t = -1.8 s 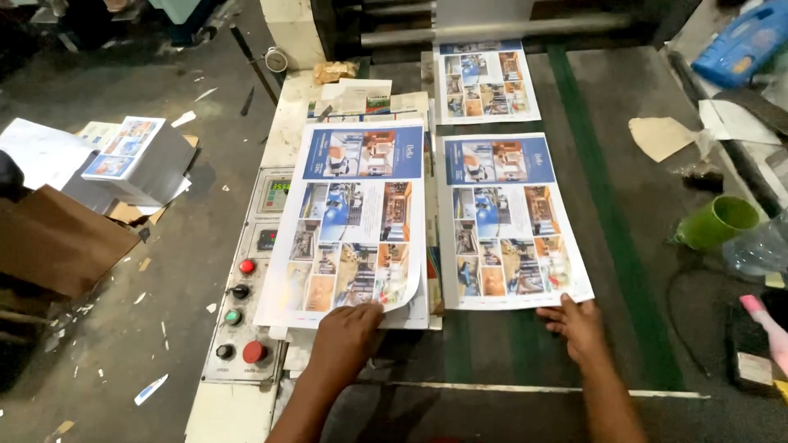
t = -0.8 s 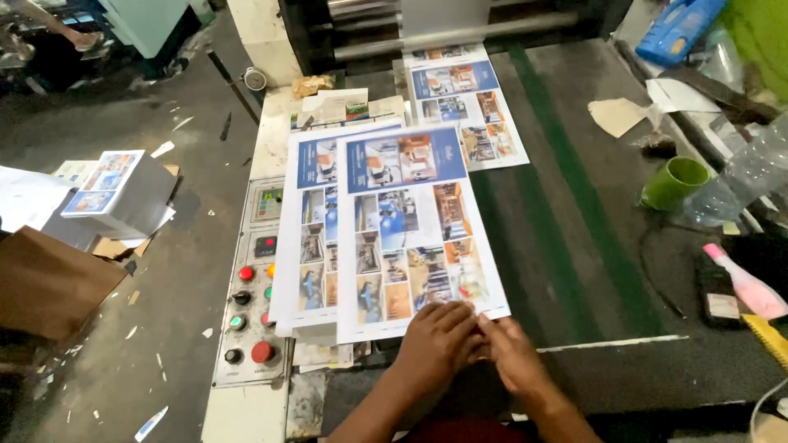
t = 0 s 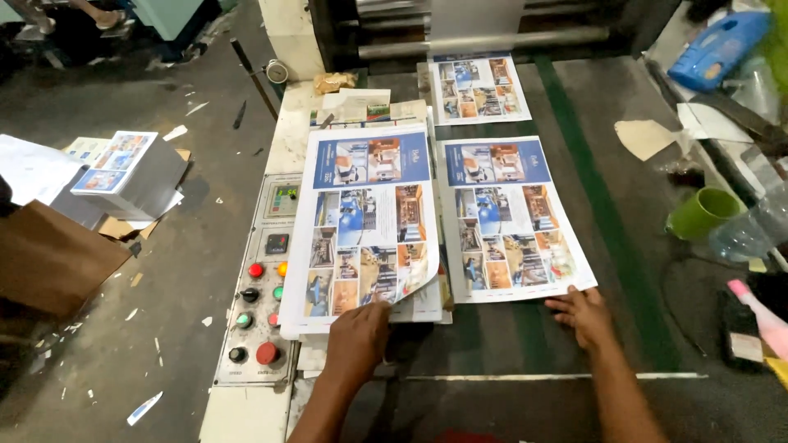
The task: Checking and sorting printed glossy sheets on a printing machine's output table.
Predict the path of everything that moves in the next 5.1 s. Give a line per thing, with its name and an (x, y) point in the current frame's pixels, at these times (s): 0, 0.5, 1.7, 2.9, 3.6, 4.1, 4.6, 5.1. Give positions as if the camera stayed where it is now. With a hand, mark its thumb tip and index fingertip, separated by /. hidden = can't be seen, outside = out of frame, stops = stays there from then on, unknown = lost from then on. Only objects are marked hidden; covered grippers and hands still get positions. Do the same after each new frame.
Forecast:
glossy printed sheet: (511, 215) (569, 99) (569, 99) hidden hidden hidden hidden hidden
glossy printed sheet: (367, 221) (401, 201) (532, 203) (573, 68) (573, 68) (573, 68) hidden hidden
glossy printed sheet: hidden hidden (449, 211) (523, 220) (523, 185) (549, 75) stops
glossy printed sheet: hidden hidden hidden (379, 242) (390, 231) (447, 246) (535, 240) (518, 211)
glossy printed sheet: hidden hidden hidden hidden hidden (339, 226) (339, 226) (390, 216)
left hand: (385, 325)/(385, 311) (398, 310)/(396, 296) (420, 327)/(412, 316) (470, 334)/(458, 305) (406, 322)/(406, 313) (485, 338)/(484, 325) (438, 328)/(414, 286) (421, 318)/(416, 298)
right hand: (571, 287)/(568, 283) (535, 254)/(534, 245) (556, 273)/(551, 267) (549, 311)/(542, 302) (556, 251)/(551, 246) (497, 347)/(483, 331) (594, 326)/(586, 323) (563, 282)/(557, 275)

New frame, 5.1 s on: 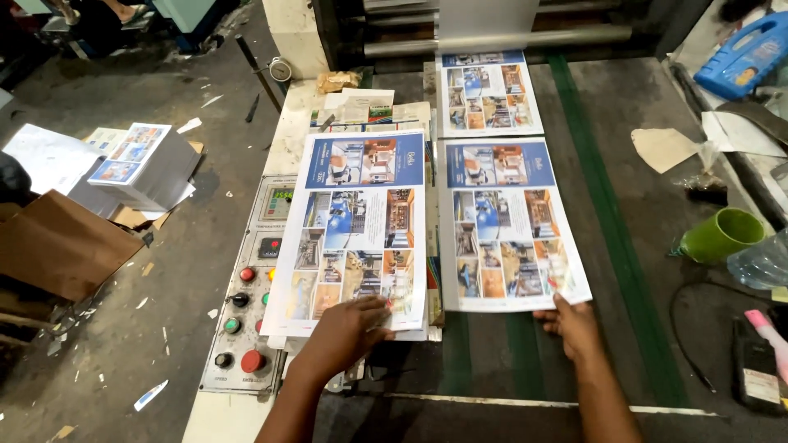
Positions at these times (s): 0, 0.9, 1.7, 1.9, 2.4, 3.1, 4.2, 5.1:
glossy printed sheet: (507, 221) (465, 80) (465, 80) (465, 80) (465, 80) hidden hidden hidden
glossy printed sheet: (357, 230) (405, 243) (497, 217) (495, 196) (473, 109) (473, 109) (473, 109) hidden
glossy printed sheet: hidden (313, 258) (353, 228) (352, 228) (423, 268) (521, 261) (427, 113) (427, 113)
glossy printed sheet: hidden hidden hidden hidden (316, 230) (357, 225) (401, 286) (499, 238)
glossy printed sheet: hidden hidden hidden hidden hidden hidden (301, 257) (338, 242)
left hand: (390, 336)/(387, 314) (467, 372)/(464, 350) (365, 330)/(366, 310) (361, 325)/(364, 308) (469, 383)/(471, 358) (392, 333)/(389, 304) (479, 413)/(476, 390) (375, 335)/(375, 319)
right hand: (556, 295)/(550, 288) (485, 348)/(470, 345) (555, 294)/(552, 289) (549, 269)/(545, 267) (496, 352)/(490, 339) (576, 349)/(571, 341) (496, 380)/(482, 359) (569, 301)/(571, 285)

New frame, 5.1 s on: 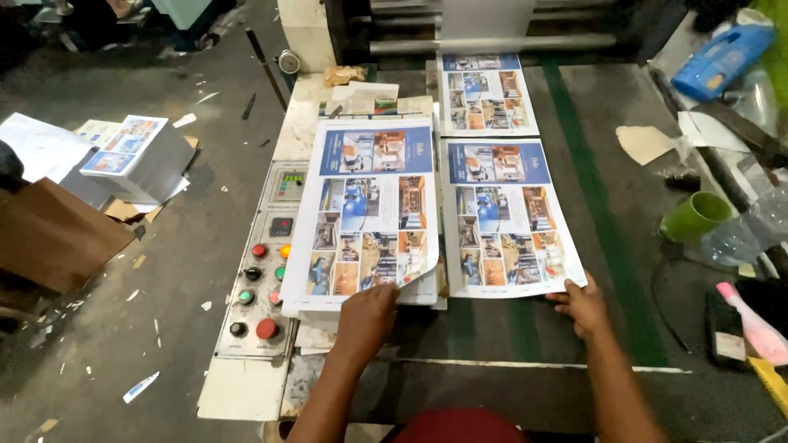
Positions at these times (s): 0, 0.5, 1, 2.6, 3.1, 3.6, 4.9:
glossy printed sheet: (507, 215) (497, 163) (497, 163) (497, 163) hidden hidden hidden
glossy printed sheet: (367, 209) (380, 225) (439, 213) (470, 120) hidden hidden hidden
glossy printed sheet: hidden (294, 199) (294, 199) (351, 150) (434, 204) (476, 231) (504, 106)
glossy printed sheet: hidden hidden hidden hidden hidden (326, 218) (435, 241)
left hand: (393, 304)/(393, 289) (443, 318)/(442, 305) (428, 312)/(425, 299) (396, 262)/(396, 248) unknown
right hand: (567, 280)/(568, 267) (491, 327)/(486, 311) (516, 304)/(510, 297) (505, 245)/(497, 242) unknown

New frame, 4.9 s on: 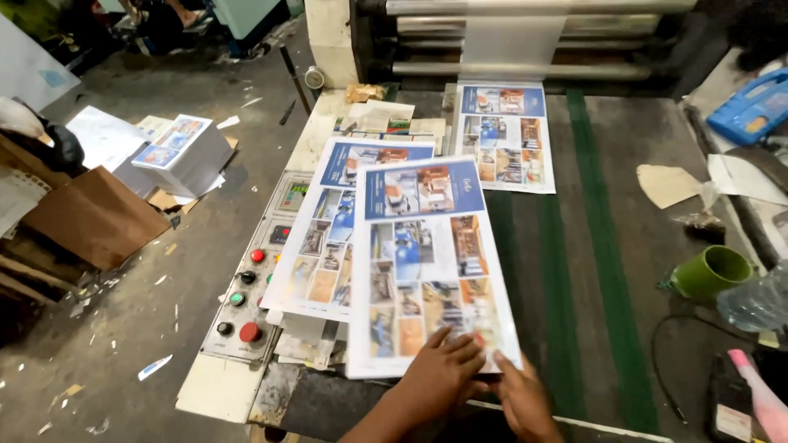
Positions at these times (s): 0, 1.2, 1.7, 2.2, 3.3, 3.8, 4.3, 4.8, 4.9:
glossy printed sheet: (425, 265) (502, 194) hidden hidden hidden hidden hidden hidden hidden
glossy printed sheet: (332, 228) (362, 227) (346, 233) (336, 237) (502, 106) (495, 46) stops
glossy printed sheet: hidden hidden hidden (202, 260) (358, 193) (425, 142) (504, 146) (485, 57) (485, 57)
glossy printed sheet: hidden hidden hidden hidden hidden (327, 194) (327, 194) (362, 178) (363, 169)
left hand: (473, 375)/(475, 350) (400, 315)/(397, 311) (320, 293)/(291, 275) (321, 288)/(284, 265) (363, 301)/(364, 287) (465, 300)/(467, 274) (387, 306)/(374, 263) (349, 262)/(347, 251) (361, 256)/(361, 243)
right hand: (497, 356)/(489, 342) (536, 269)/(523, 262) unknown

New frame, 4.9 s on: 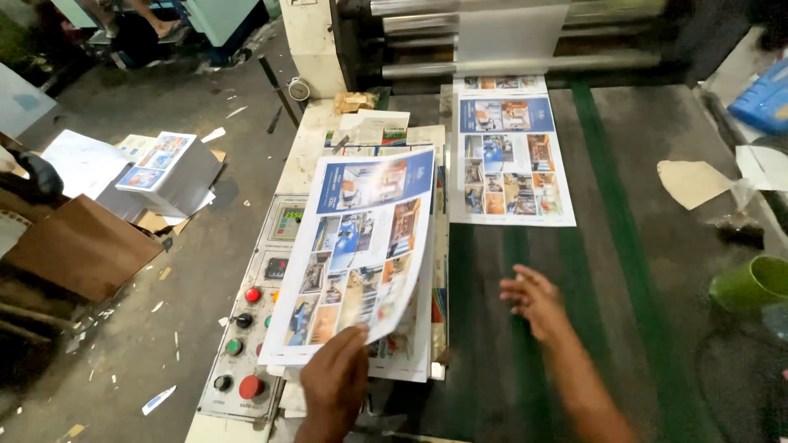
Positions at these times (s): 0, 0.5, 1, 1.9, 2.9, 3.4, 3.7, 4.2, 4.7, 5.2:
glossy printed sheet: (359, 249) (502, 278) (521, 235) (513, 162) (513, 162) (513, 162) hidden hidden hidden hidden
glossy printed sheet: hidden (350, 279) (367, 271) (448, 302) (453, 194) stops
glossy printed sheet: hidden hidden hidden (325, 279) (354, 276) (342, 362) (396, 363) (483, 364) (427, 386) (427, 386)
glossy printed sheet: hidden hidden hidden hidden hidden (258, 302) (258, 302) (348, 287) (334, 305) (464, 334)
left hand: (363, 347)/(362, 334) (453, 395)/(457, 373) (379, 389)/(377, 356) (480, 420)/(476, 394) (362, 361)/(364, 347) (439, 409)/(435, 391) (396, 410)/(384, 366) (368, 403)/(362, 381) (360, 404)/(358, 388) (432, 420)/(428, 395)
right hand: (520, 278)/(516, 267) (562, 373)/(557, 357) (561, 306)/(558, 300) (524, 381)/(510, 379) (552, 298)/(544, 295) (504, 360)/(498, 341) unknown

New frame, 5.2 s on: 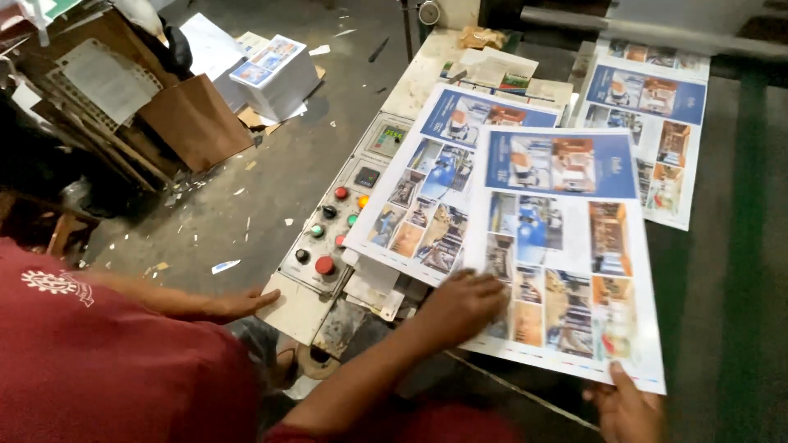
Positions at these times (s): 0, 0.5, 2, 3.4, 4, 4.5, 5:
glossy printed sheet: (564, 246) (612, 285) (616, 119) hidden hidden hidden hidden
glossy printed sheet: (433, 182) (462, 184) (597, 303) (722, 87) stops
glossy printed sheet: hidden hidden (446, 185) hidden (636, 286) (751, 197) (751, 197)
glossy printed sheet: hidden hidden hidden (458, 199) (463, 177) (466, 175) (518, 232)
left hand: (500, 315)/(502, 295) (454, 293)/(456, 265) (440, 297)/(436, 266) (472, 305)/(471, 277) (440, 263)/(441, 256) (410, 237)/(413, 233) (544, 362)/(550, 339)
right hand: (615, 367)/(614, 347) (640, 394)/(641, 383) (651, 402)/(643, 382) unknown

